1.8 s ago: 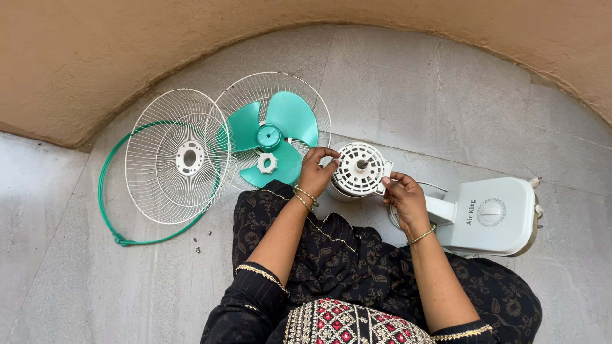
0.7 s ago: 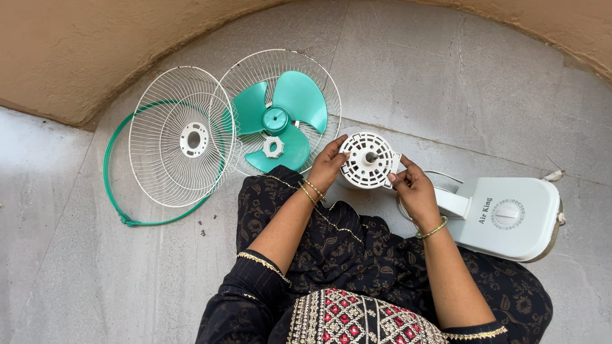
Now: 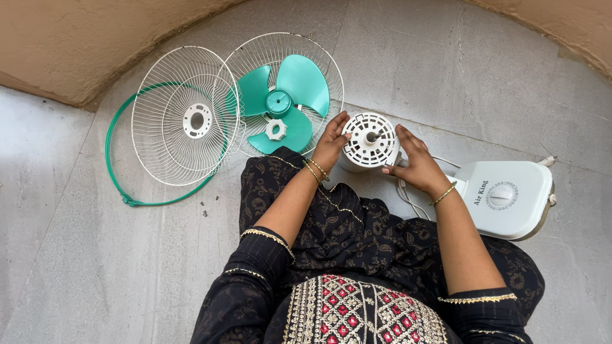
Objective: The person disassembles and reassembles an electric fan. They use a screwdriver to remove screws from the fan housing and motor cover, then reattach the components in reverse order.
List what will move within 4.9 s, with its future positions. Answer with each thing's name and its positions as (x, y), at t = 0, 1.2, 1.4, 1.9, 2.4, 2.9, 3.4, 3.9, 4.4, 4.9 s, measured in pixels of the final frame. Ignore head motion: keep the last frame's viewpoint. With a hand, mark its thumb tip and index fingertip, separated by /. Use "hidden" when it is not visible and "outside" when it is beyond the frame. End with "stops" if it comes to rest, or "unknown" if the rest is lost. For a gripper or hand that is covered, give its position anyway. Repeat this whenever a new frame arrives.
white Air King fan body with motor and base: (449, 183) (452, 192) (452, 191) (440, 185) (438, 181) (440, 187) (449, 196) (438, 209) (452, 210) (433, 187)
left hand: (349, 135)/(345, 112) (374, 109)/(368, 116) (375, 111)/(367, 117) (371, 112)/(369, 120) (364, 111)/(361, 115) (363, 120)/(360, 119) outside outside (328, 134)/(327, 125) (331, 120)/(340, 122)
right hand: (381, 173)/(398, 126) (375, 182)/(393, 134) (376, 183)/(393, 135) (362, 176)/(393, 130) (364, 176)/(397, 128) (369, 175)/(392, 137) (391, 183)/(408, 155) (413, 229)/(418, 207) (400, 173)/(397, 161) (365, 144)/(366, 140)

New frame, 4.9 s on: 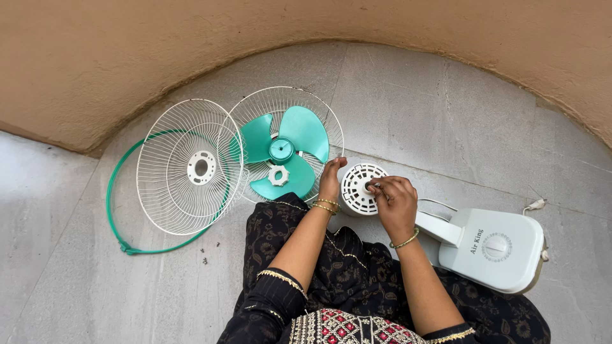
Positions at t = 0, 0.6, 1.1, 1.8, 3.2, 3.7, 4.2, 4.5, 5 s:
white Air King fan body with motor and base: (438, 227) (437, 216) (444, 217) (442, 213) (424, 221) (366, 186) (392, 197) (410, 205) (387, 200)
left hand: (336, 159)/(344, 160) (364, 180)/(367, 168) (366, 185)/(371, 172) (367, 186)/(371, 174) (388, 205)/(387, 203) (403, 203)/(404, 199) unknown
right hand: (372, 187)/(372, 183) (378, 186)/(384, 181) (379, 196)/(384, 191) (379, 197)/(385, 191) (379, 195)/(386, 191) (245, 236)/(239, 226) (236, 234)/(235, 233) (230, 239)/(229, 238) (232, 238)/(231, 237)

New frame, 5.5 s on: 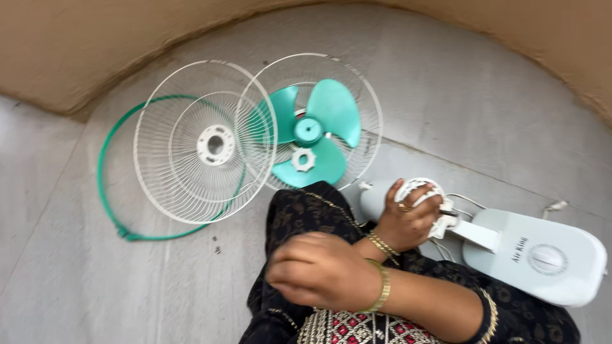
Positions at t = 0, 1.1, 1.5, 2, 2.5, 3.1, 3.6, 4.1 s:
white Air King fan body with motor and base: (476, 234) (536, 232) (533, 233) (534, 234) (513, 238) (500, 233) (539, 252) (534, 249)
left hand: (434, 220)/(436, 213) (448, 213)/(449, 209) (448, 213)/(450, 210) (443, 212)/(447, 213) (436, 202)/(436, 202) (429, 191)/(425, 189) (454, 214)/(458, 213) (452, 215)/(456, 215)
right hand: (290, 287)/(285, 275) (459, 221)/(460, 211) (459, 222)/(461, 213) (478, 225)/(481, 217) outside (533, 283)/(540, 273) (559, 256)/(554, 251) outside

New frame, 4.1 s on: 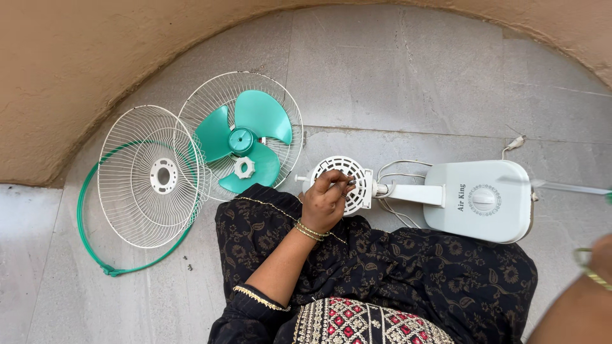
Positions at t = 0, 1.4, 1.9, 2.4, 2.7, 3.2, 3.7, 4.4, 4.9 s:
green-handled screwdriver: (593, 191) (357, 202) (356, 197) (416, 177) (375, 148) (377, 109) (395, 127) (406, 151) (410, 138)
left hand: (346, 186)/(348, 185) (352, 199)/(353, 179) (351, 193)/(353, 186) (347, 195)/(348, 189) stops
right hand: (586, 193)/(592, 194) (359, 191)/(364, 185) (354, 193)/(362, 188) (522, 183)/(471, 202) (446, 178)/(420, 192) (431, 167)/(409, 183) (453, 139)/(428, 165) (465, 144)/(443, 164) (470, 145)/(446, 164)

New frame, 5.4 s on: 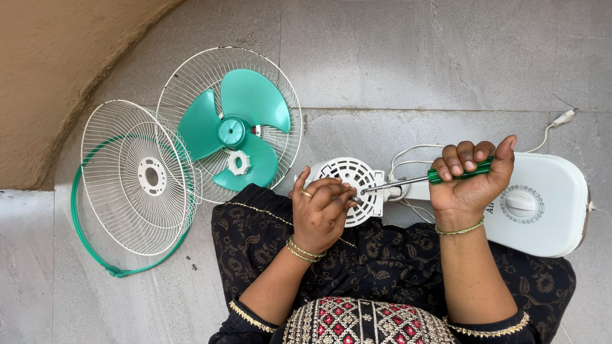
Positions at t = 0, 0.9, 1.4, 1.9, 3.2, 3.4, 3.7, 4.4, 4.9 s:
white Air King fan body with motor and base: (445, 193) (443, 192) (442, 193) (442, 190) (445, 176) (441, 180) (440, 182) (430, 191) (428, 194)
green-handled screwdriver: (434, 177) (426, 191) (418, 193) (390, 203) (415, 185) (402, 191) (394, 187) (369, 189) (363, 198)
small dark screw: (364, 191) (362, 191) (361, 192) (359, 191) (368, 170) (364, 174) (359, 177) hidden hidden
left hand: (353, 201)/(354, 194) (351, 200)/(353, 195) (350, 202)/(353, 195) (350, 204)/(353, 193) (353, 201)/(357, 191) (348, 196)/(352, 185) (347, 193)/(349, 182) (343, 192)/(347, 176) (345, 190)/(343, 183)
right hand: (516, 139)/(478, 167) (518, 177)/(469, 199) (499, 188)/(456, 201) (375, 214)/(403, 188) (422, 218)/(453, 183) (396, 216)/(414, 191) (398, 203)/(406, 180) (371, 195)/(373, 174) (364, 200)/(367, 183)

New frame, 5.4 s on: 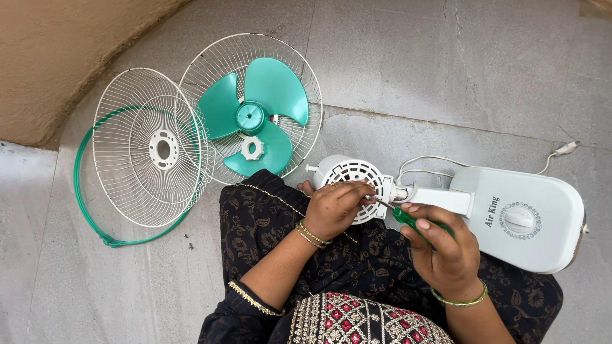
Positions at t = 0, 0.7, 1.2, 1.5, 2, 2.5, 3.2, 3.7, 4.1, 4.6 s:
white Air King fan body with motor and base: (442, 201) (445, 200) (444, 200) (446, 200) (446, 199) (445, 203) (446, 210) (447, 209) stops
green-handled screwdriver: (402, 215) (404, 220) (403, 214) (406, 208) (401, 202) (400, 187) (393, 214) (407, 198) (394, 203) (395, 206)
left hand: (362, 199)/(370, 189) (360, 197)/(369, 190) (365, 197)/(369, 191) (363, 196)/(369, 190) (361, 199)/(369, 191) (366, 196)/(370, 191) (370, 196)/(369, 194) (374, 191)/(369, 188) stops
right hand: (401, 228)/(419, 221) (397, 238)/(418, 237) (399, 228)/(418, 224) (399, 218)/(425, 209) (409, 222)/(413, 197) (399, 206)/(408, 173) (392, 218)/(411, 208) (416, 203)/(427, 185) (398, 208)/(398, 180) (400, 213)/(398, 181)

